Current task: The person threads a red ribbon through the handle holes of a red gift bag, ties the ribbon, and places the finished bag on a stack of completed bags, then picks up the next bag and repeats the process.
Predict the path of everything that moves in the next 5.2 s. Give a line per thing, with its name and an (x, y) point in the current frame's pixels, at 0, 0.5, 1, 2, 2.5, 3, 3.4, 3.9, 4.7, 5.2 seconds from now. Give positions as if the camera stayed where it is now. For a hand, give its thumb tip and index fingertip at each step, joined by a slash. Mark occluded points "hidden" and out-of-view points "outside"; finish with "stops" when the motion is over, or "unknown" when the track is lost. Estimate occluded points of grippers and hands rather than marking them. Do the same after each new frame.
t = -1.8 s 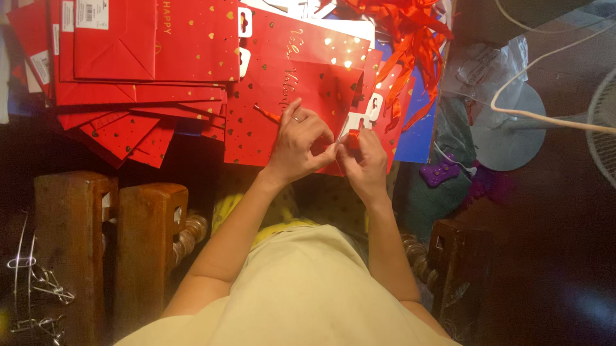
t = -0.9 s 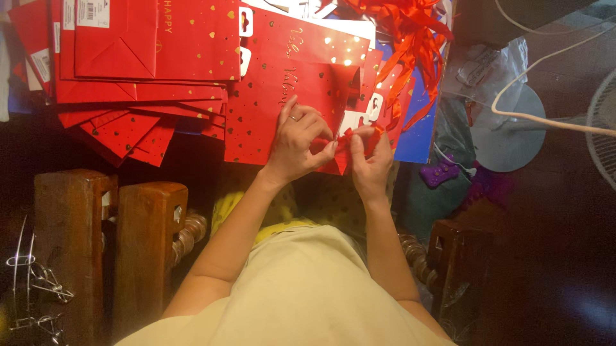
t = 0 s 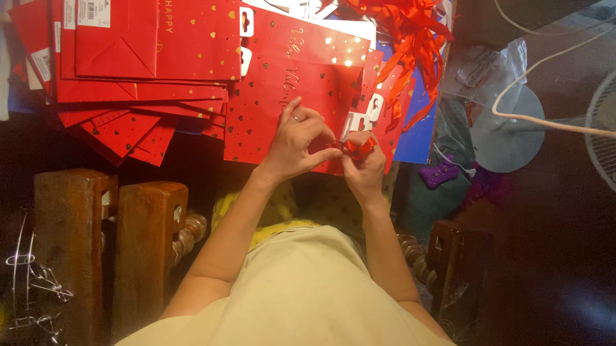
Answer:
red gift bag with gold hearts: (287, 115) (287, 115) (287, 114) (291, 115) (291, 115) (298, 123) (340, 79) (299, 109) (290, 110) (294, 113)
red satin ribbon: (358, 146) (359, 145) (359, 144) (411, 28) hidden hidden hidden hidden hidden hidden
left hand: (336, 152)/(329, 141) (331, 147)/(329, 141) (341, 156)/(329, 139) (331, 143)/(324, 135) (328, 141)/(322, 132) (317, 144)/(313, 140) (325, 154)/(316, 156) (354, 117)/(344, 101) (335, 122)/(331, 123) (333, 125)/(333, 127)
right hand: (340, 147)/(346, 140) (343, 147)/(348, 141) (345, 148)/(347, 140) (394, 41)/(408, 17) (421, 83)/(435, 72) (362, 134)/(367, 128) (384, 134)/(387, 132) (366, 120)/(367, 96) (346, 121)/(348, 122) (364, 119)/(362, 116)

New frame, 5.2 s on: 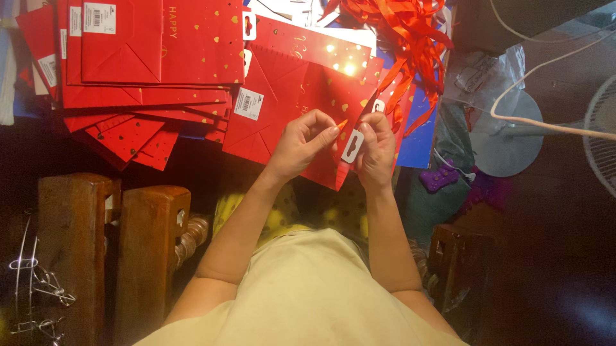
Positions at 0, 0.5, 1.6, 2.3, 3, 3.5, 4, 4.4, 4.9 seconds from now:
red satin ribbon: (340, 126) (333, 128) (326, 116) (335, 120) (325, 124) (312, 111) (299, 116) (304, 120) (312, 118)
left hand: (335, 130)/(334, 132) (332, 127)/(333, 126) (340, 119)/(336, 99) (342, 118)/(341, 108) (323, 116)/(323, 116) (320, 108)/(319, 107) (322, 110)/(323, 111) (333, 121)/(329, 120) (338, 127)/(333, 123)
right hand: (365, 125)/(363, 121) (356, 130)/(353, 125) (350, 129)/(347, 115) (354, 125)/(353, 113) (347, 132)/(346, 129) (349, 131)/(347, 128) (349, 130)/(346, 127) (347, 134)/(344, 127) (350, 127)/(349, 126)

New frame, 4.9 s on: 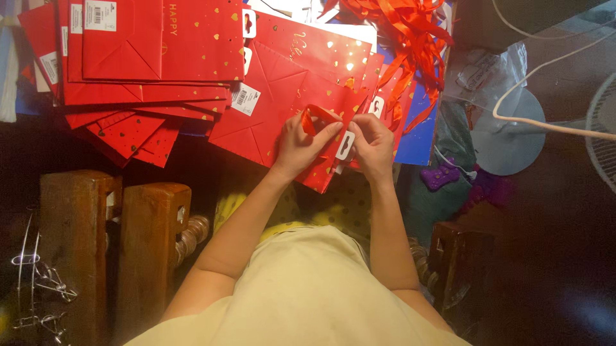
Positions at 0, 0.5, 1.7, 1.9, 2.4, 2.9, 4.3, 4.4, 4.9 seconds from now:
red satin ribbon: (312, 115) (309, 119) (304, 79) (306, 75) (309, 74) (310, 73) (320, 82) (315, 86) (309, 97)
left hand: (338, 125)/(334, 121) (336, 123)/(333, 120) (330, 158)/(331, 147) (337, 148)/(332, 142) (340, 148)/(335, 143) (348, 150)/(334, 133) (340, 142)/(333, 129) stops
right hand: (351, 125)/(349, 123) (346, 129)/(344, 125) (360, 114)/(353, 108) (364, 120)/(356, 112) (351, 155)/(348, 143) (345, 152)/(341, 146) (345, 147)/(346, 143) (356, 141)/(356, 139) (341, 147)/(343, 140)

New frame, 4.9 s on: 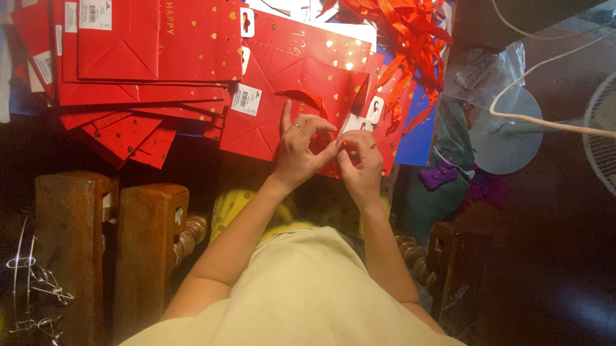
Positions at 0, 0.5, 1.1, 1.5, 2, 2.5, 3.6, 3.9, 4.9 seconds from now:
red satin ribbon: (308, 97) (302, 106) (362, 121) (374, 127) (361, 139) (369, 127) (373, 127) (371, 127) hidden
left hand: (339, 142)/(331, 130) (340, 143)/(331, 133) (339, 143)/(331, 134) (341, 143)/(332, 135) (338, 143)/(330, 137) (338, 147)/(332, 141) (330, 151)/(328, 147) (335, 151)/(332, 148) (325, 138)/(322, 125)
right hand: (340, 147)/(342, 140) (345, 146)/(347, 134) (346, 149)/(356, 129) (355, 143)/(357, 139) (340, 147)/(342, 143) (341, 147)/(343, 141) stops

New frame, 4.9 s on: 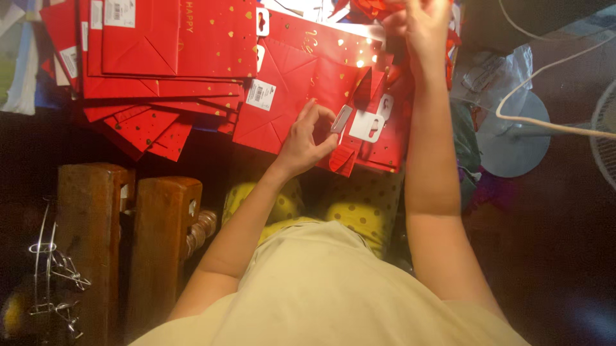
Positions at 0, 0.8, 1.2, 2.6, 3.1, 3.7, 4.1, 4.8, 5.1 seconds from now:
red gift bag with gold hearts: (303, 106) (309, 111) (354, 73) (171, 53) stops
red gift bag with gold hearts: (325, 42) (325, 42) (325, 42) (310, 83) (313, 92) (295, 129) stops
red satin ribbon: hidden hidden hidden (358, 88) (371, 113) (349, 131) (340, 140) (347, 134) (316, 128)
left hand: (335, 135)/(332, 122) (347, 139)/(355, 116) (338, 144)/(344, 135) (361, 89)/(351, 85) (374, 127)/(365, 125) (357, 139)/(352, 136) (347, 138)/(344, 135) (341, 136)/(336, 142) (308, 106)/(308, 116)

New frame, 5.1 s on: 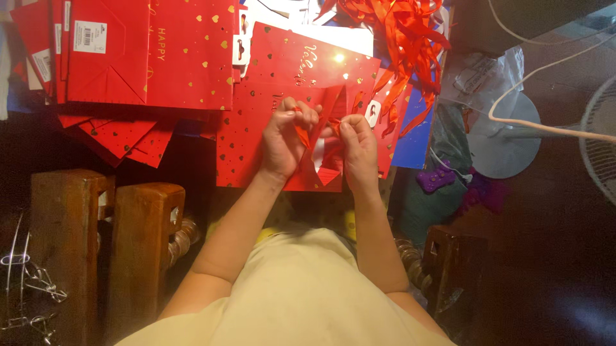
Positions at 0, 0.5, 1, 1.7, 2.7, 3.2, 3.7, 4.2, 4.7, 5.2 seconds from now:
red satin ribbon: (302, 133) (321, 132) (310, 144) (312, 159) (304, 143) (312, 142) (313, 137) (311, 140) stops
left hand: (294, 111)/(294, 121) (330, 134)/(323, 121) (307, 109)/(305, 107) (318, 118)/(313, 107) (320, 120)/(313, 121) (327, 128)/(325, 120) (327, 126)/(321, 124) (329, 129)/(325, 121) (322, 123)/(318, 120) (324, 124)/(321, 122)

